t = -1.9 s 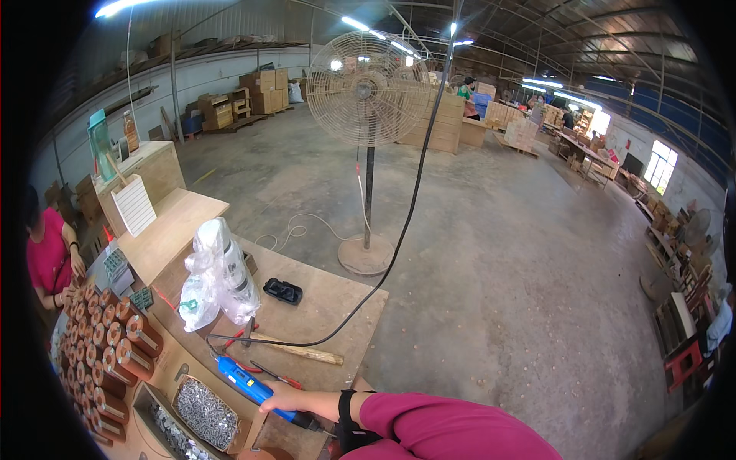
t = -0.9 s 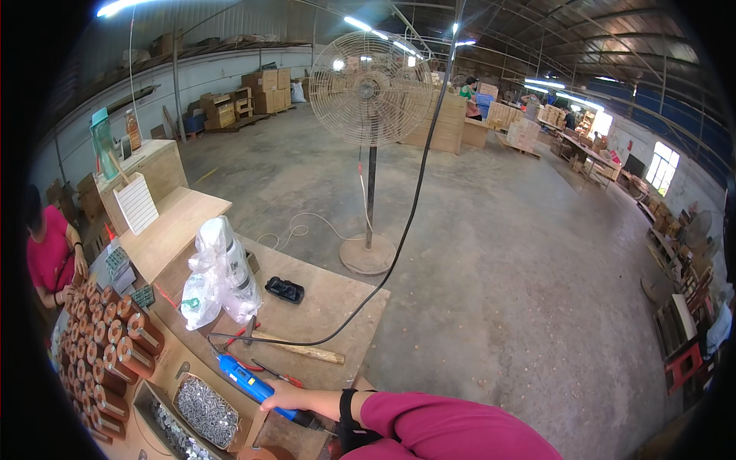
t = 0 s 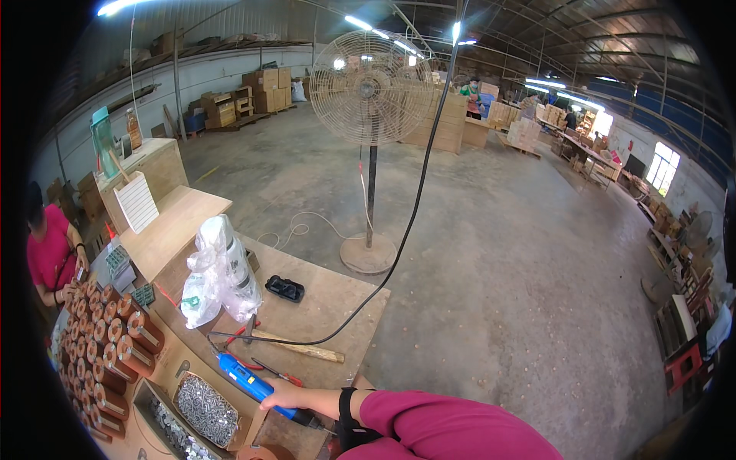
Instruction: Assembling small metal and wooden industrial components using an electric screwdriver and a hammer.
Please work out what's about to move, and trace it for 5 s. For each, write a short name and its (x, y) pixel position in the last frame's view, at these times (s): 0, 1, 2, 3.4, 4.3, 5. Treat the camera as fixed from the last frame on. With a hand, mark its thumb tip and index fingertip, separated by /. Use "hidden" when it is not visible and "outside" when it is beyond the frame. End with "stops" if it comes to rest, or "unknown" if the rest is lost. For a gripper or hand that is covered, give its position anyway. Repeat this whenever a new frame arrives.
blue electric screwdriver: (260, 388) (261, 389) (260, 388) (261, 388) (262, 387) (274, 379)
right hand: (262, 407)/(255, 385) (261, 407)/(256, 387) (261, 405)/(256, 385) (262, 406)/(257, 389) (262, 405)/(257, 387) (271, 395)/(270, 381)

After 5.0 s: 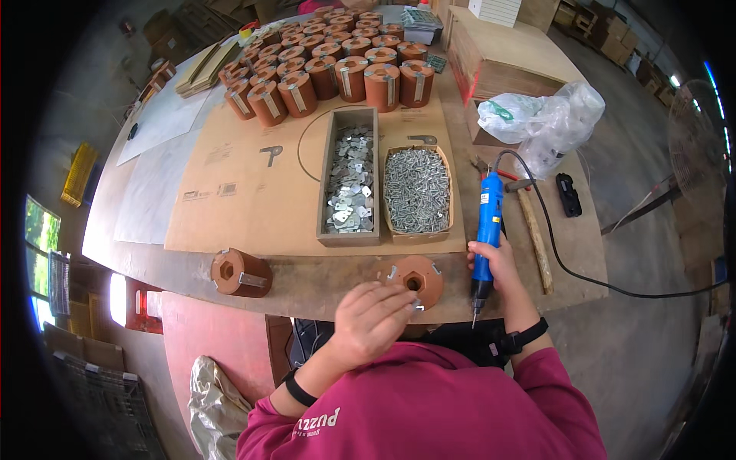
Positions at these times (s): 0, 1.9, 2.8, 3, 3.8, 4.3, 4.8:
blue electric screwdriver: (488, 238) (487, 238) (511, 228) (580, 230) (599, 295) (563, 256) (531, 245)
small silver screw: hidden hidden hidden (420, 274) (424, 326) hidden hidden
left hand: (405, 311)/(407, 311) (411, 205)/(416, 186) (415, 215)/(416, 208) (416, 274)/(422, 270) (422, 329)/(428, 323) (415, 305)/(420, 292) (405, 311)/(422, 294)
right hand: (471, 245)/(480, 234) (472, 244)/(481, 233) (496, 236)/(502, 219) (562, 232)/(563, 187) (542, 315)/(595, 221) (444, 286)/(506, 202) (420, 287)/(468, 212)

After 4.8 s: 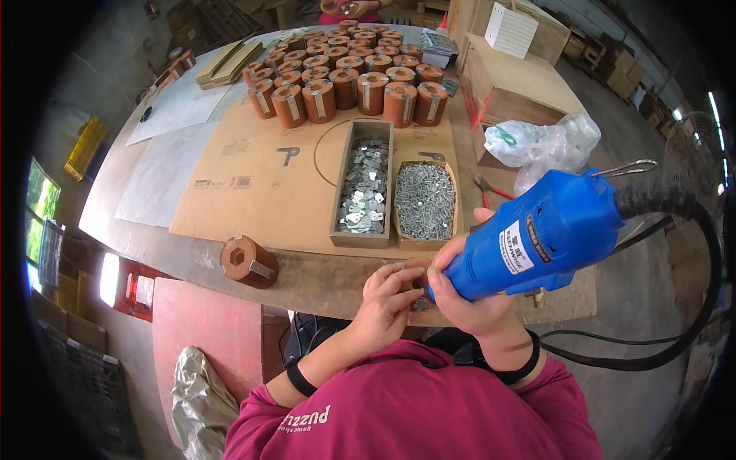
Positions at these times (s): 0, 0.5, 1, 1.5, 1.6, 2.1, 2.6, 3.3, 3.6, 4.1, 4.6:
blue electric screwdriver: (527, 242) (520, 246) (510, 233) (512, 225) (511, 224) (521, 225) (543, 234) (486, 259) stops
brown wooden cylinder with hexagonal hole: (416, 281) (417, 282) (416, 282) (417, 283) (417, 283) (417, 283) (419, 285) (397, 282) (405, 283) (419, 282) (413, 285)
small metal plate: (420, 304) (422, 302) (420, 303) (420, 304) (420, 304) (421, 303) (418, 303) (417, 296) (420, 300) (435, 268) (433, 271)
left hand: (406, 311)/(423, 295) (417, 313)/(423, 293) (425, 311)/(421, 288) (424, 309)/(422, 290) (424, 309)/(422, 290) (421, 311)/(421, 282) (422, 316)/(421, 291) (391, 310)/(394, 284) (416, 304)/(403, 281) (414, 302)/(418, 277) (349, 213)/(348, 205)
right hand: (431, 277)/(476, 212) (427, 278)/(465, 222) (427, 273)/(462, 216) (430, 268)/(463, 214) (429, 268)/(462, 214) (442, 259)/(480, 204) (512, 238)/(535, 203) (469, 260)/(478, 249) stops

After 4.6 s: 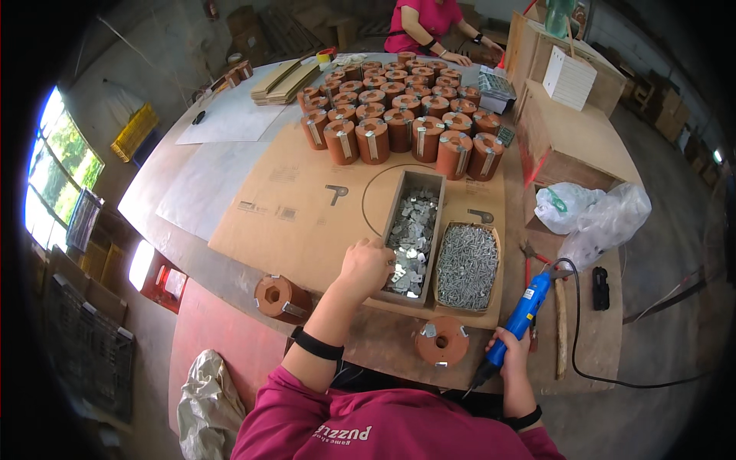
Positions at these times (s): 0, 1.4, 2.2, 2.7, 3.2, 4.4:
blue electric screwdriver: (515, 325) (516, 324) (517, 325) (516, 321) (514, 322) (536, 305)
left hand: (391, 266)/(391, 258) (439, 370)/(440, 354) (436, 368)/(441, 353) (444, 370)/(447, 335) (446, 271)/(452, 268) (463, 269)/(465, 261)
right hand: (501, 329)/(511, 321) (499, 327)/(509, 320) (499, 328)/(510, 322) (500, 326)/(510, 321) (497, 327)/(508, 321) (515, 316)/(533, 296)

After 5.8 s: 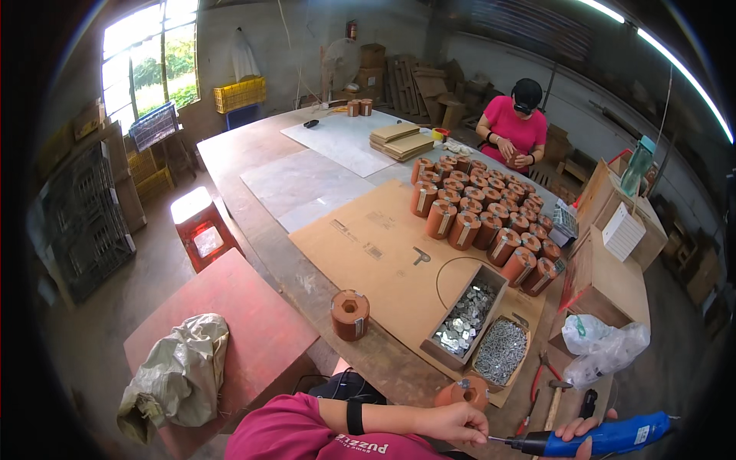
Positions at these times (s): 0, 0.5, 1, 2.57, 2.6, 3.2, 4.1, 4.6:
blue electric screwdriver: (598, 439) (594, 438) (592, 417) (545, 364) (545, 364) (551, 365) (557, 412) (516, 417)
left hand: (483, 441)/(481, 440) (480, 441)/(478, 443) (470, 423)/(479, 416) (461, 419)/(471, 392) (461, 420)/(471, 394) (458, 419)/(463, 398) (456, 419)/(473, 390) (441, 412)/(463, 376)
right hand: (587, 446)/(609, 413) (581, 448)/(577, 431) (554, 415)/(595, 381) (493, 377)/(526, 354) (492, 377)/(526, 353) (497, 377)/(529, 352) (547, 407)/(559, 396) (506, 412)/(514, 409)

